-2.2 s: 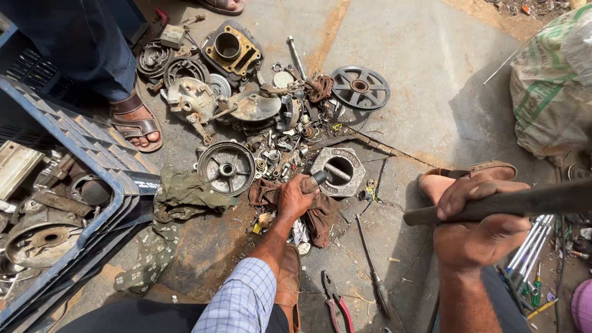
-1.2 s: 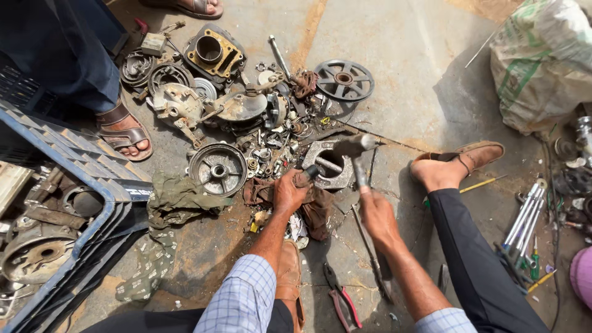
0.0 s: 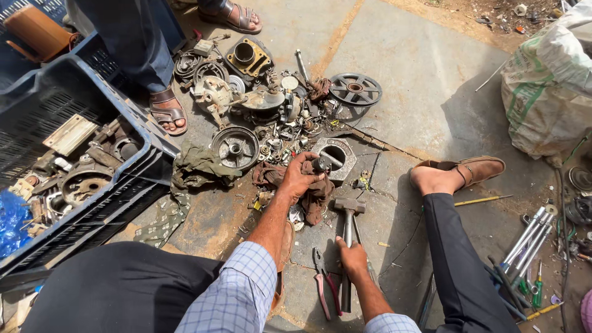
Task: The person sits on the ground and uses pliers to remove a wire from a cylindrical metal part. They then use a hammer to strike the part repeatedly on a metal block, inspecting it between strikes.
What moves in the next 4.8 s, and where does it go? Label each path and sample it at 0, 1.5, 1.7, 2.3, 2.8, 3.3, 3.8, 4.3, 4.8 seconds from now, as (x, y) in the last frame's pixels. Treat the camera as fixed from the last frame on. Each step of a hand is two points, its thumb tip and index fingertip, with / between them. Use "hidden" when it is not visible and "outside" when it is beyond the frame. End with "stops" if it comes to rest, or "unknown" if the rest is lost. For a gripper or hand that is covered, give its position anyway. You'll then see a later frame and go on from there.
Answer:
cylindrical metal part: (321, 165) (335, 145) (322, 142) (311, 135) (311, 135) (314, 135) (307, 137) (312, 148) (307, 156)
brown rag: (310, 190) (326, 176) (317, 172) (301, 162) (299, 160) (302, 163) (298, 168) (297, 174) (298, 183)
left hand: (326, 177)/(320, 158) (340, 158)/(336, 137) (327, 156)/(324, 136) (318, 151)/(317, 128) (318, 151)/(315, 128) (317, 151)/(318, 131) (310, 151)/(314, 138) (314, 155)/(309, 145) (310, 160)/(303, 153)
right hand: (334, 231)/(341, 244) (344, 253)/(362, 254) (340, 252)/(359, 255) (336, 248)/(355, 251) (335, 247)/(355, 253) (336, 247)/(356, 251) (338, 249)/(355, 252) stops

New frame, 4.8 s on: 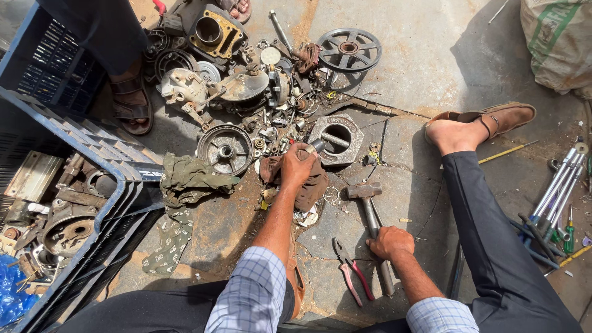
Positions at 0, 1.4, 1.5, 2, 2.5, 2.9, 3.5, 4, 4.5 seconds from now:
sledge hammer: (372, 223) (338, 166) (335, 168) (333, 169) (336, 174) (342, 180) (340, 175) (342, 171) (341, 165)
brown rag: (308, 181) (300, 181) (298, 180) (292, 179) (268, 192) (280, 196) (263, 183) (280, 164) (289, 156)
left hand: (317, 154)/(308, 145) (314, 153)/(305, 142) (314, 154)/(304, 143) (272, 135)/(267, 140) (190, 188)/(238, 150) (226, 177)/(249, 169) (235, 168)/(259, 158) (300, 162)/(289, 164) (296, 147)/(305, 147)
right hand: (366, 242)/(384, 239) (341, 176)/(350, 184) (338, 179)/(349, 186) (333, 178)/(344, 183) (328, 176)/(343, 180) (340, 189)/(351, 189) (339, 182)/(352, 186) (341, 179)/(347, 187) (341, 173)/(348, 183)

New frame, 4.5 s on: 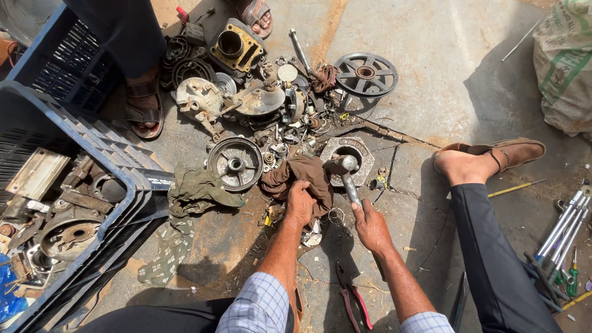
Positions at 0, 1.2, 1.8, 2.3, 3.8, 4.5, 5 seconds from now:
sledge hammer: (352, 191) (344, 205) (345, 195) (348, 193) (353, 195) (348, 193) (414, 152)
left hand: (308, 170)/(316, 169) (315, 159)/(311, 159) (315, 162)/(304, 162) (326, 181)/(297, 156) (322, 179)/(321, 157) (316, 184)/(314, 159) (312, 179)/(311, 156)
right hand: (352, 201)/(357, 210) (345, 213)/(349, 228) (346, 207)/(352, 215) (348, 204)/(352, 215) (352, 205)/(355, 216) (349, 206)/(354, 213) (396, 193)/(390, 191)

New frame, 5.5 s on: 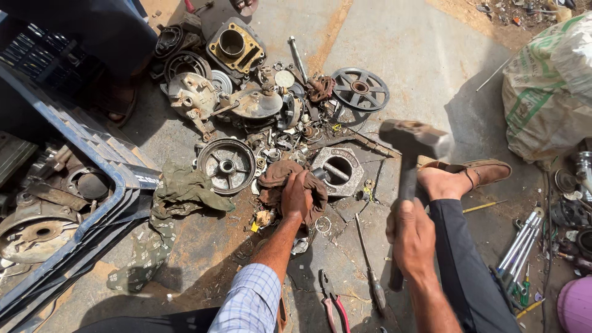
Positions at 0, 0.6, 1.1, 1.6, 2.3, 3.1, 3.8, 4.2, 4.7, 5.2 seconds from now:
sledge hammer: (408, 180) (387, 194) (346, 202) (544, 177) (530, 177) (342, 196) (350, 196) (475, 155) (373, 222) (367, 252)
cylindrical metal part: (317, 174) (317, 174) (315, 172) (319, 173) (319, 174) (314, 178) (319, 177) (320, 175) (317, 180) (346, 166)
brown rag: (289, 185) (287, 186) (288, 185) (290, 186) (290, 187) (288, 187) (291, 188) (292, 190) (292, 194) (335, 202)
left hand: (306, 189)/(305, 169) (302, 189)/(307, 169) (304, 180)/(306, 158) (304, 188)/(307, 167) (304, 189)/(308, 167) (305, 189)/(303, 168) (309, 195)/(304, 173) (307, 192)/(309, 173) (305, 197)/(306, 176) (334, 184)/(339, 168)
right hand: (407, 207)/(394, 219) (391, 211)/(382, 227) (349, 202)/(357, 207) (546, 185)/(529, 176) (554, 214)/(494, 180) (353, 203)/(357, 211) (354, 208)/(355, 216) (443, 201)/(422, 194) (369, 222)/(363, 237) (359, 253)/(370, 258)

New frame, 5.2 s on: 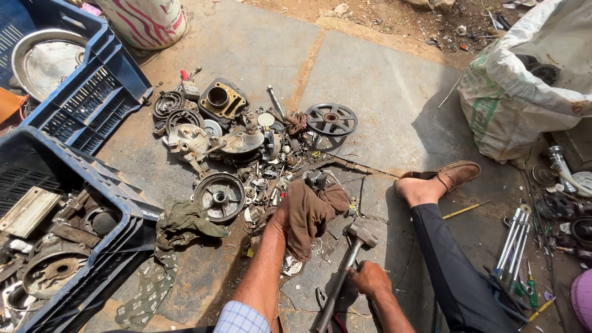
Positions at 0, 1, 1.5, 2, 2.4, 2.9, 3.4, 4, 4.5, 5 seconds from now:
sledge hammer: (352, 259) (358, 301) stops
cylindrical metal part: (316, 179) (414, 222) (413, 234) (419, 227) (416, 231) (413, 236) (414, 244) (416, 228) (411, 225) (424, 222)
brown rag: (311, 213) (383, 260) (383, 263) (394, 256) (382, 260) (378, 265) (379, 262) (380, 258) (378, 260) (389, 249)
left hand: (306, 196)/(312, 183) (398, 247)/(402, 229) (399, 245)/(408, 231) (402, 231)/(407, 216) (393, 232)/(397, 230) (390, 240)/(396, 235) (394, 242)/(402, 234) (386, 234)/(392, 221) (379, 228)/(386, 225) (404, 241)/(404, 219)
right hand: (343, 261)/(357, 266) (433, 226)/(429, 212) (437, 238)/(421, 221) (426, 237)/(435, 212) (432, 242)/(431, 216) (442, 245)/(427, 218) (435, 253)/(426, 224) (439, 235)/(430, 212) (436, 228)/(432, 213) (433, 227)/(446, 210)

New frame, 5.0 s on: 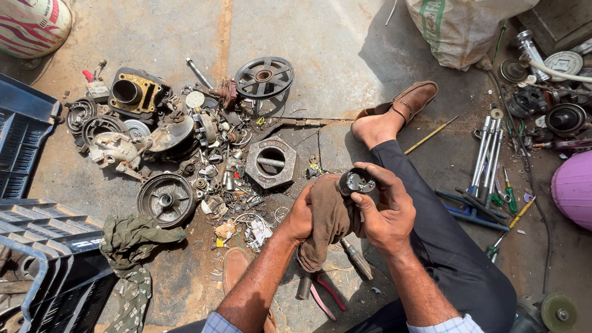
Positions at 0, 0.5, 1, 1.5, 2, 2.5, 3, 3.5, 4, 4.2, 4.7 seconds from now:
sledge hammer: (306, 281) (306, 281) (306, 281) (306, 281) (306, 281) (306, 281) (306, 281) (306, 281) (306, 281) (306, 281) (300, 218)
cylindrical metal part: (353, 184) (325, 186) (322, 185) (319, 184) (316, 184) (328, 196) (292, 191) (252, 189) (250, 181) (249, 176) (257, 172)
brown rag: (327, 219) (310, 215) (299, 217) (283, 222) (295, 215) (223, 250) (249, 221) (225, 231) (241, 206) (242, 204) (251, 199)
dark metal end cap: hidden (352, 184) (343, 162) hidden hidden hidden hidden hidden hidden hidden hidden
left hand: (340, 208)/(340, 182) (307, 185)/(323, 171) (294, 187)/(303, 179) (283, 197)/(292, 188) (302, 202)/(307, 181) (211, 232)/(225, 205) (260, 209)/(274, 204) (233, 208)/(238, 203) (245, 192)/(242, 178) (241, 191)/(241, 172) (243, 191)/(243, 177)
right hand: (354, 193)/(367, 168) (357, 192)/(355, 166) (339, 167)/(346, 152) (231, 118)/(242, 103) (316, 199)/(319, 169) (332, 210)/(337, 185) (292, 205)/(299, 183) (254, 198)/(257, 180) (246, 190)/(244, 170) (258, 182)/(257, 163) (305, 235)/(319, 234)

